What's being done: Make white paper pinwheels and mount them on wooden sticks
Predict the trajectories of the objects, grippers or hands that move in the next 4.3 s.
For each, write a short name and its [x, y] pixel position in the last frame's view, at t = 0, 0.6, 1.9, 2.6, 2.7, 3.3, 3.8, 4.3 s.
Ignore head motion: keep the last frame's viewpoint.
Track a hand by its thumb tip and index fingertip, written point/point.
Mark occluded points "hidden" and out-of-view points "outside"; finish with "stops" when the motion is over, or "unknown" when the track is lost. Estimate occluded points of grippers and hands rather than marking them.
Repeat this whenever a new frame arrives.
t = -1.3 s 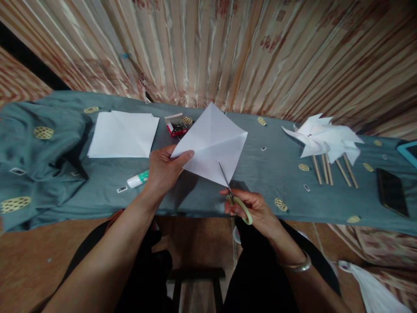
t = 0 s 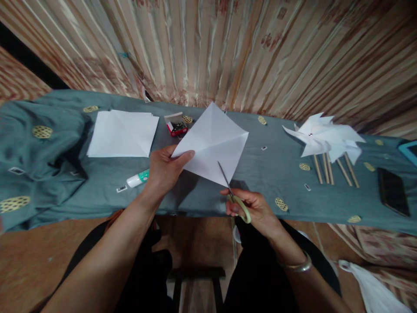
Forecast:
creased white paper square: [212, 145] [214, 149] [217, 153] [217, 154] [217, 154] [217, 154] [203, 144] [222, 187]
green-handled scissors: [232, 194] [232, 193] [233, 194] [234, 195] [234, 195] [234, 195] [268, 193] [261, 176]
left hand: [196, 153]/[194, 152] [199, 154]/[195, 154] [202, 160]/[199, 161] [203, 161]/[201, 161] [202, 161]/[200, 161] [202, 160]/[199, 160] [188, 153]/[184, 152] unknown
right hand: [228, 206]/[221, 195] [227, 206]/[224, 192] [229, 204]/[223, 196] [228, 203]/[226, 201] [227, 203]/[226, 199] [231, 204]/[224, 200] [266, 203]/[250, 191] [246, 187]/[252, 171]

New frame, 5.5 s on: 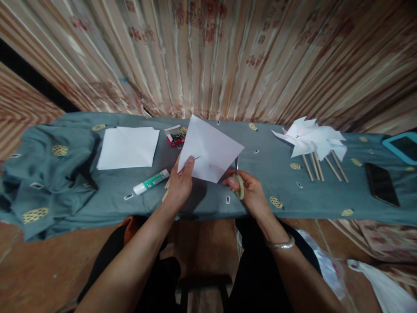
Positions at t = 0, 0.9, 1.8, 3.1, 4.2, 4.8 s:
creased white paper square: [208, 150] [199, 148] [199, 151] [200, 154] [199, 154] [204, 160]
green-handled scissors: [238, 177] [227, 197] stops
left hand: [195, 157]/[197, 159] [183, 154]/[183, 157] [184, 156]/[186, 160] [186, 157]/[187, 160] [184, 157]/[185, 160] [194, 161]/[196, 169]
right hand: [226, 179]/[227, 175] [220, 206]/[220, 206] [220, 211]/[218, 205] stops

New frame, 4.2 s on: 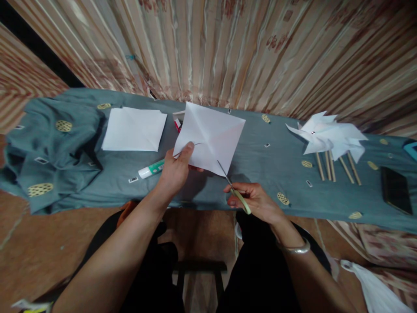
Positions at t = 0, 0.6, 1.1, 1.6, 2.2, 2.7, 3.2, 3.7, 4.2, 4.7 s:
creased white paper square: [208, 140] [215, 147] [213, 147] [215, 150] [218, 153] [219, 153] [219, 153] [219, 154] [206, 146] [230, 180]
green-handled scissors: [233, 189] [234, 189] [233, 188] [234, 189] [236, 188] [235, 189] [236, 188] [236, 188] [248, 194] [278, 165]
left hand: [193, 143]/[194, 146] [203, 148]/[204, 157] [202, 148]/[205, 155] [205, 150]/[205, 159] [208, 153]/[206, 165] [209, 154]/[206, 165] [210, 156]/[207, 164] [210, 156]/[209, 165] [192, 147]/[193, 156] [216, 172]/[214, 178]
right hand: [227, 205]/[225, 193] [226, 202]/[224, 194] [226, 204]/[224, 194] [225, 204]/[224, 194] [226, 205]/[225, 195] [225, 203]/[227, 197] [224, 202]/[229, 198] [225, 202]/[229, 199] [244, 210]/[239, 204] [266, 170]/[261, 164]

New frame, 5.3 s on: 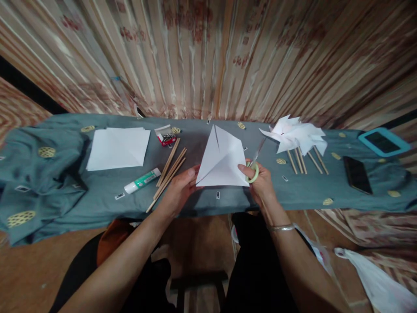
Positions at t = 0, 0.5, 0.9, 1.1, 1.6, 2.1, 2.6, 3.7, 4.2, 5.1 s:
creased white paper square: [222, 162] [208, 160] [194, 146] [194, 144] [201, 145] [202, 146] [201, 147] [200, 147] [206, 151] [208, 154]
green-handled scissors: [255, 163] [239, 168] [228, 182] [224, 193] stops
left hand: [196, 169]/[205, 168] [203, 163]/[201, 163] [184, 152]/[183, 149] [184, 150]/[182, 146] [190, 149]/[189, 145] [192, 150]/[191, 149] [190, 152]/[190, 148] [189, 151]/[188, 146] [196, 154]/[195, 152] [198, 157]/[197, 154]
right hand: [238, 166]/[242, 163] [222, 170]/[227, 167] [223, 185]/[217, 184] [221, 201]/[213, 198] [222, 199]/[216, 198] [221, 200]/[215, 198] [218, 204]/[215, 200] [217, 205]/[217, 199] [218, 203]/[216, 197] [217, 201]/[216, 195]

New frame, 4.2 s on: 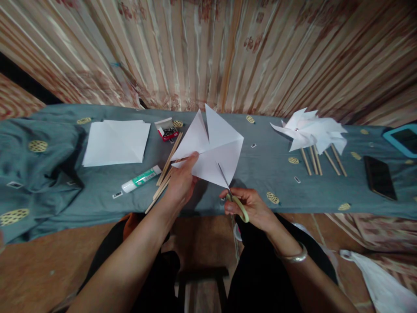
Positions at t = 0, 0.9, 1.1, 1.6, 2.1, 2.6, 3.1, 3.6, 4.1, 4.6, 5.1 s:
creased white paper square: [210, 149] [213, 151] [213, 151] [213, 152] [215, 153] [216, 154] [216, 155] [200, 149] [217, 175] [221, 181] [221, 183]
green-handled scissors: [231, 195] [232, 194] [233, 194] [233, 193] [234, 193] [234, 193] [234, 194] [257, 201] [256, 170] [261, 163] [250, 166]
left hand: [200, 152]/[198, 150] [202, 155]/[201, 151] [202, 155]/[201, 151] [202, 156]/[201, 150] [205, 157]/[203, 153] [205, 157]/[203, 153] [207, 157]/[203, 154] [189, 151]/[183, 148] [208, 169]/[202, 163] [215, 173]/[210, 169] [214, 174]/[210, 168]
right hand: [223, 208]/[220, 199] [222, 206]/[220, 198] [222, 207]/[221, 198] [222, 204]/[222, 198] [222, 204]/[222, 198] [222, 203]/[222, 199] [222, 202]/[223, 200] [255, 214]/[241, 208] [248, 169]/[258, 162] [244, 168]/[251, 160] [263, 166]/[258, 159]

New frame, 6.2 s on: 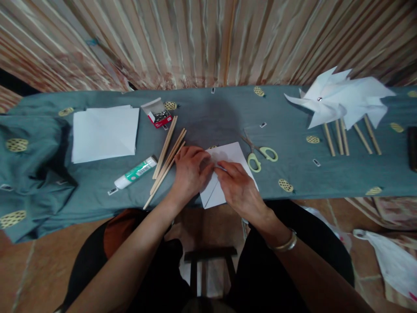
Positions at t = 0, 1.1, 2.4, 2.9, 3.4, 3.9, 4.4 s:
green-handled scissors: [256, 150] [256, 150] [256, 150] [256, 150] [255, 154] [257, 153] [274, 148]
left hand: [212, 162]/[210, 159] [200, 161]/[207, 158] [197, 171]/[208, 164] [194, 172]/[206, 165] [184, 167]/[190, 154] [203, 185]/[196, 161] [195, 180]/[196, 176]
right hand: [221, 177]/[212, 168] [220, 176]/[214, 167] [220, 176]/[213, 168] [219, 177]/[212, 168] [263, 158]/[264, 147] [258, 160]/[263, 151] [273, 157]/[277, 151]

